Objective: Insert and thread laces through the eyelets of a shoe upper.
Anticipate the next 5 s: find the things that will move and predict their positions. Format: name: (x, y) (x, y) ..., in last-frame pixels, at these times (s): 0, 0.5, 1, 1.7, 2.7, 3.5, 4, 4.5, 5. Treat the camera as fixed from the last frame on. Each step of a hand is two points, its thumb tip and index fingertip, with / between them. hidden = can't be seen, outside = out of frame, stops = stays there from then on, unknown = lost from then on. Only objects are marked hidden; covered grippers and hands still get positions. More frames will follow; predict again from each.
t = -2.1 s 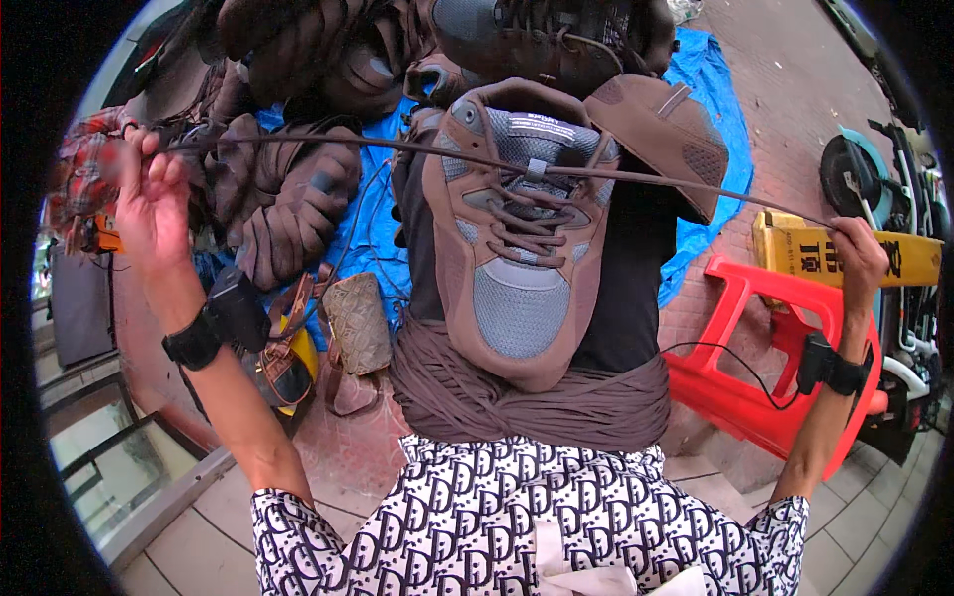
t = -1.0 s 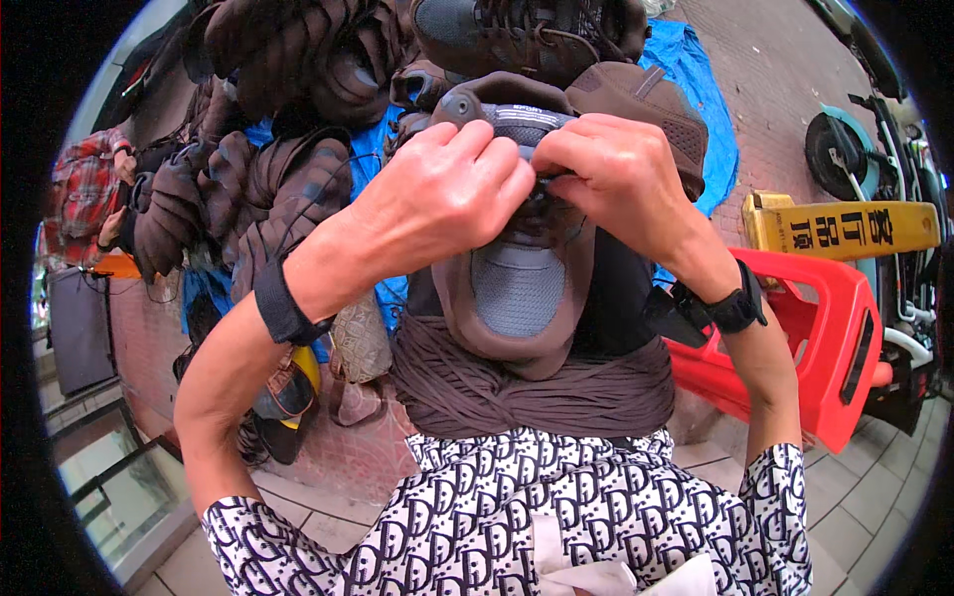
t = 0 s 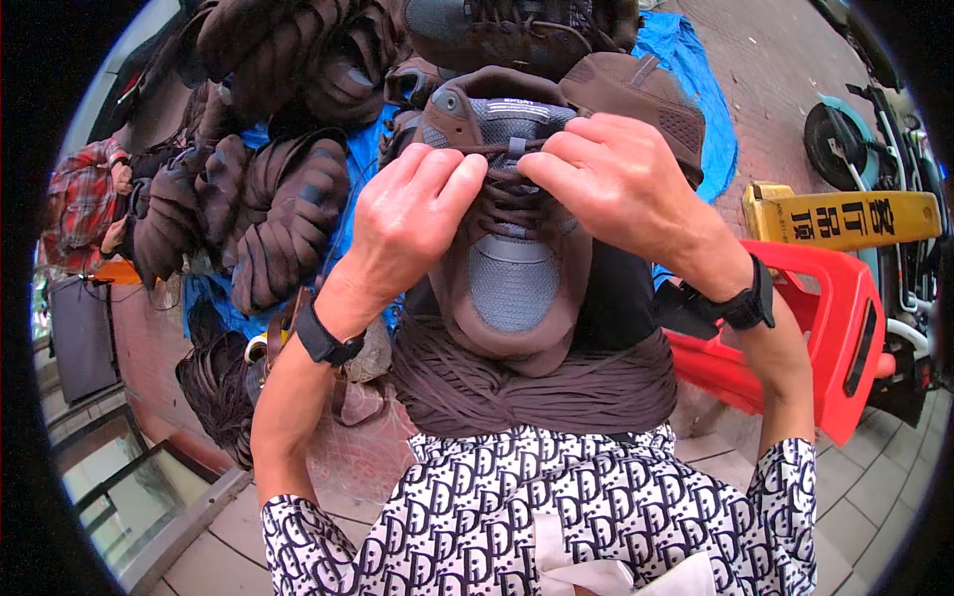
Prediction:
dark brown shoelace: (513, 179) (518, 179) (517, 174) (514, 170) (528, 179) (531, 185) (554, 182) (546, 180) (531, 176)
left hand: (462, 190)/(477, 158) (463, 175)/(478, 157) (461, 177)/(479, 155) (469, 147)/(470, 142) (437, 179)/(445, 139) (431, 164)/(453, 139) (485, 195)/(510, 172) (462, 170)/(479, 141) (420, 135)/(422, 129)
right hand: (555, 182)/(546, 170) (572, 189)/(562, 170) (570, 180)/(567, 169) (576, 189)/(557, 156) (633, 165)/(624, 154) (660, 172)/(656, 175) (645, 167)/(641, 162) (682, 178)/(682, 177) (733, 179)/(727, 168)

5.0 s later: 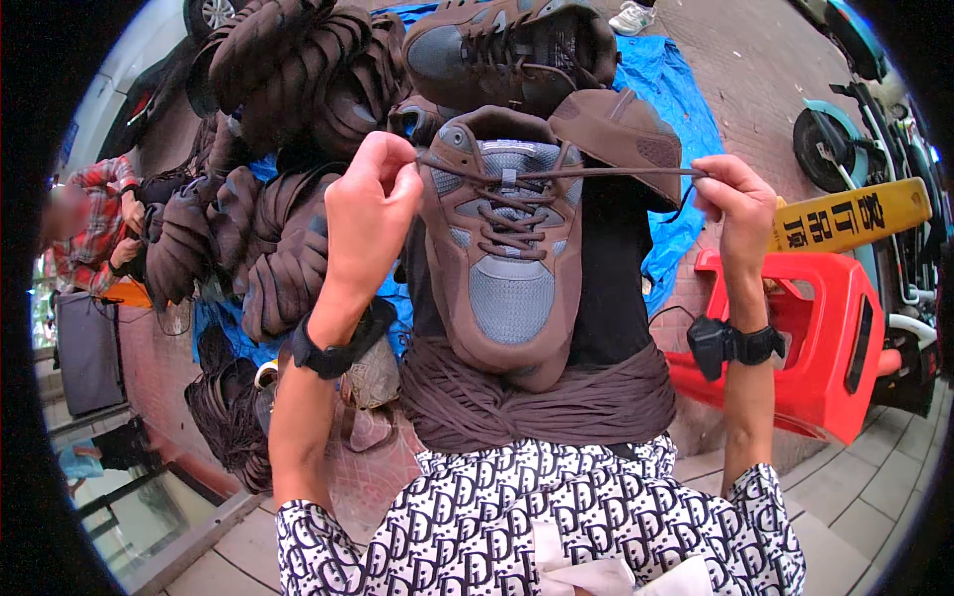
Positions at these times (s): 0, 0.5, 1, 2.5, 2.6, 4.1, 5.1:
brown and grey shoe upper: (507, 243) (507, 243) (507, 243) (507, 243) (507, 243) (475, 249) (496, 250)
dark brown shoelace: (511, 198) (508, 198) (506, 200) (500, 206) (497, 206) (474, 217) (516, 219)
left hand: (410, 168)/(412, 162) (419, 164)/(440, 124) (455, 147)/(466, 125) (400, 155)/(403, 145) (414, 159)/(416, 149) (418, 181)/(406, 191) (510, 177)/(507, 171)
right hand: (703, 180)/(696, 171) (807, 207)/(786, 162) (797, 202)/(781, 175) (688, 136)/(673, 107) (647, 138)/(633, 116) (550, 206)/(538, 195) (560, 193)/(569, 195)

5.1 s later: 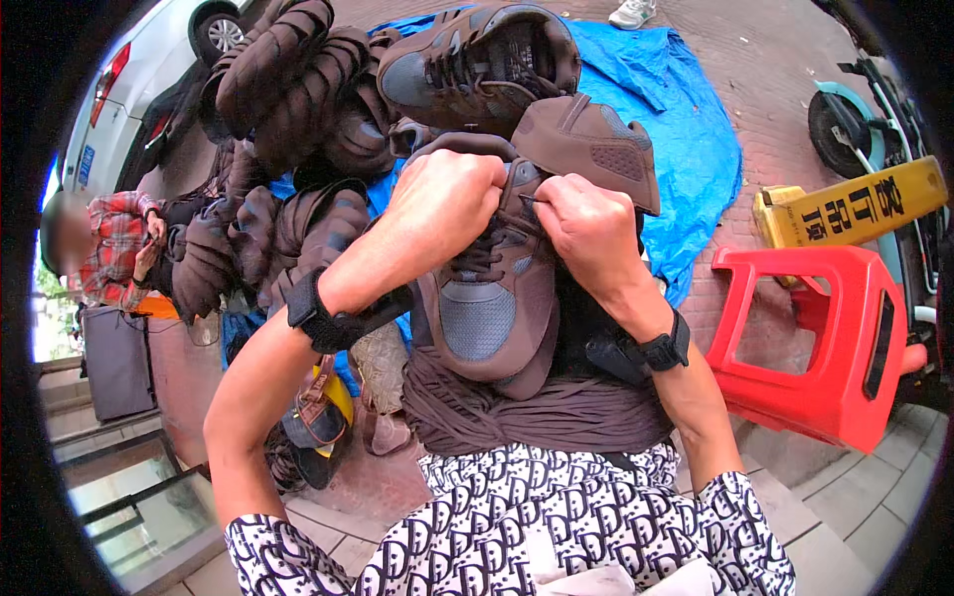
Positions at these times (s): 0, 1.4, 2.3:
brown and grey shoe upper: (489, 261) (483, 265) (464, 255)
dark brown shoelace: (499, 231) (485, 244) (459, 215)
left hand: (491, 190)/(490, 183) (510, 185)/(510, 181) (426, 120)/(440, 114)
right hand: (543, 202)/(551, 203) (541, 198)/(542, 192) (453, 162)/(444, 159)

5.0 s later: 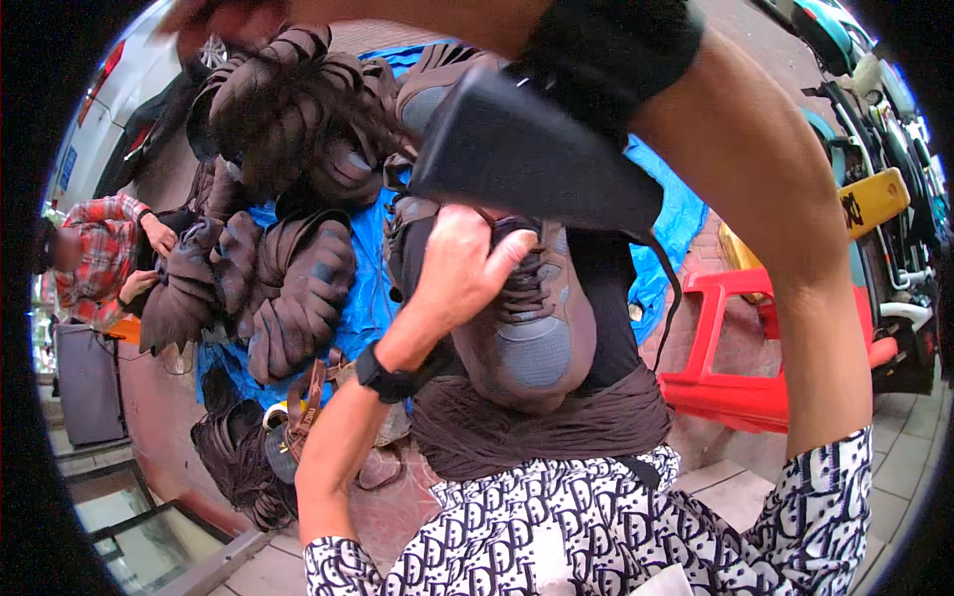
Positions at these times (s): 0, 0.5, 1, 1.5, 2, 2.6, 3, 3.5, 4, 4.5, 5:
brown and grey shoe upper: (525, 298) (506, 290) stops
dark brown shoelace: (522, 268) (486, 218) (500, 236) (504, 207) (503, 220) (488, 209) (501, 208) (504, 220) (499, 221) (492, 225) (490, 238)
left hand: (527, 237)/(521, 204) (443, 169)/(464, 132) (496, 212)/(517, 184) (503, 196)/(518, 166) (493, 191)/(505, 162) (510, 212)/(526, 214) (510, 211)/(512, 198) (498, 226)/(498, 209) (492, 225)/(499, 229) (478, 211)/(480, 215) (470, 182)/(500, 194)

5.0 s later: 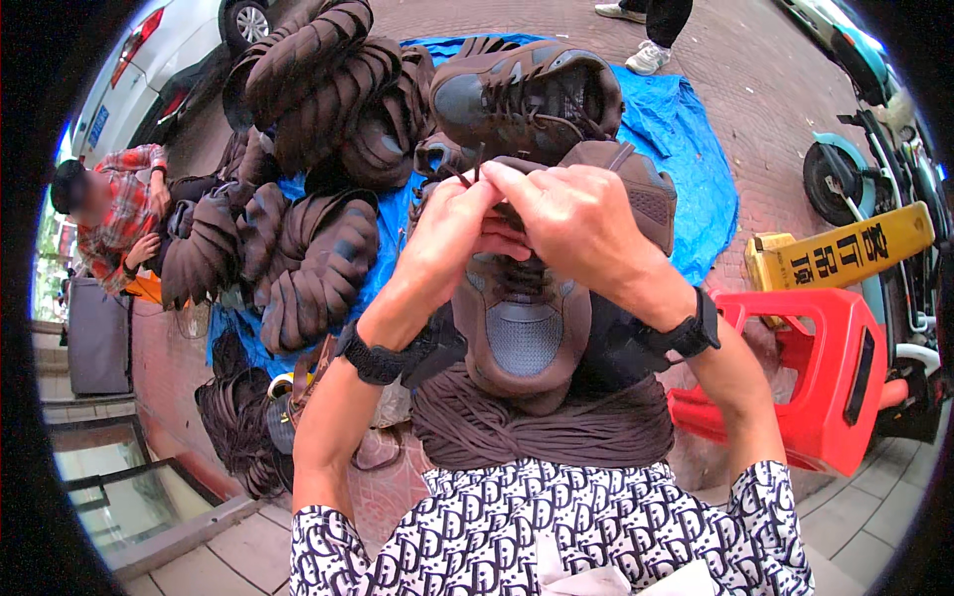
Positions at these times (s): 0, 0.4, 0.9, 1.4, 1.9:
brown and grey shoe upper: (522, 283) (522, 283) (522, 283) (528, 287) (503, 125)
dark brown shoelace: (514, 231) (573, 190) (544, 236) (542, 251) (536, 103)
left hand: (498, 173)/(528, 188) (580, 165)/(587, 171) (461, 220)/(457, 204) (467, 278)/(461, 273) (431, 104)/(455, 91)
right hand: (514, 207)/(500, 169) (635, 171)/(609, 77) (655, 175)/(644, 135) (653, 197)/(637, 153) (587, 45)/(571, 28)

